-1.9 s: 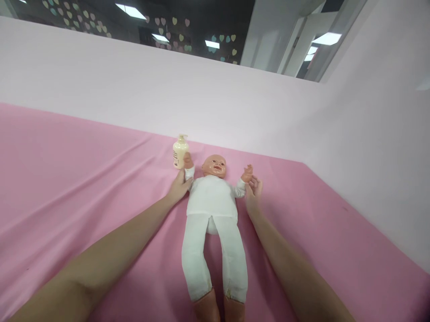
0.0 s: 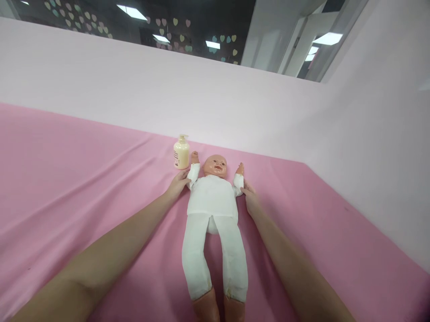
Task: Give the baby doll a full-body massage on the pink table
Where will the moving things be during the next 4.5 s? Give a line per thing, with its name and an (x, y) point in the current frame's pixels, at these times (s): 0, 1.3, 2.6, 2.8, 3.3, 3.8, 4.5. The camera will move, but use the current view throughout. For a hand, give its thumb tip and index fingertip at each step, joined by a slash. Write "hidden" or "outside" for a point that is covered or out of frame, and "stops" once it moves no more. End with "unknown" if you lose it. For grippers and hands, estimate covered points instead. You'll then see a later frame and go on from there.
left hand: (191, 180)/(192, 167) (193, 183)/(195, 172) (192, 182)/(195, 171) (192, 182)/(194, 170) (192, 184)/(192, 169) (191, 186)/(192, 181) (193, 179)/(193, 171)
right hand: (239, 187)/(239, 177) (239, 189)/(236, 183) (239, 188)/(240, 183) (239, 190)/(240, 183) (237, 190)/(240, 177) (236, 191)/(238, 189) (237, 186)/(239, 178)

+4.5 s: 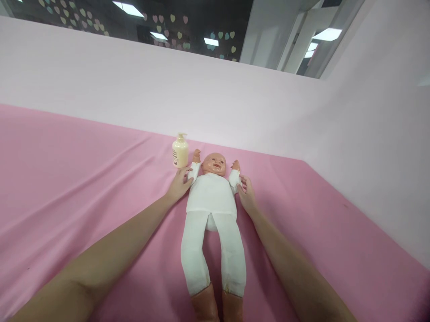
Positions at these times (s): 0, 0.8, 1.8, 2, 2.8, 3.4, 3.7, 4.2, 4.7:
right hand: (237, 184)/(238, 176) (235, 185)/(237, 175) (236, 185)/(237, 175) (236, 184)/(240, 173) (237, 183)/(237, 173) (237, 184)/(236, 173) (236, 185)/(237, 174) (238, 186)/(239, 185) unknown

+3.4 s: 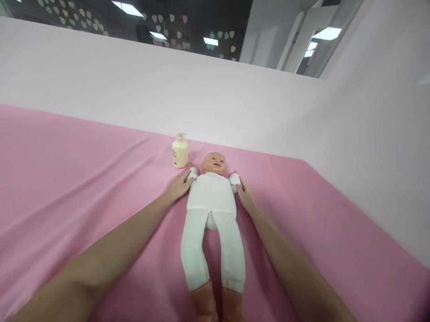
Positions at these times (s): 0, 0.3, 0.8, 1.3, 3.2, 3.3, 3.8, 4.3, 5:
left hand: (193, 177)/(192, 169) (193, 178)/(190, 167) (192, 181)/(190, 179) (192, 177)/(192, 170) (193, 179)/(193, 170) (192, 177)/(190, 167) (190, 175)/(193, 168) (193, 179)/(191, 169) (193, 182)/(192, 178)
right hand: (237, 184)/(236, 173) (236, 184)/(237, 174) (238, 186)/(239, 185) unknown

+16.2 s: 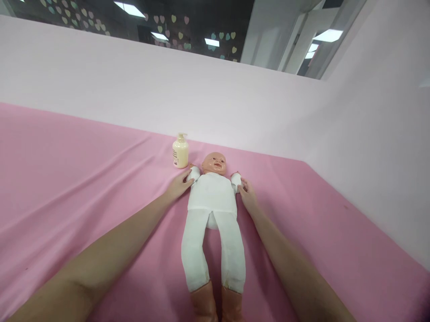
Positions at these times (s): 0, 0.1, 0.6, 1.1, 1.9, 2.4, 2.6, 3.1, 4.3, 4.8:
right hand: (238, 185)/(238, 178) (237, 185)/(238, 178) (238, 187)/(239, 177) (237, 186)/(236, 181) (237, 186)/(237, 174) (238, 188)/(239, 175) (238, 189)/(238, 183) (237, 184)/(239, 178) (237, 186)/(239, 175) (238, 189)/(241, 188)

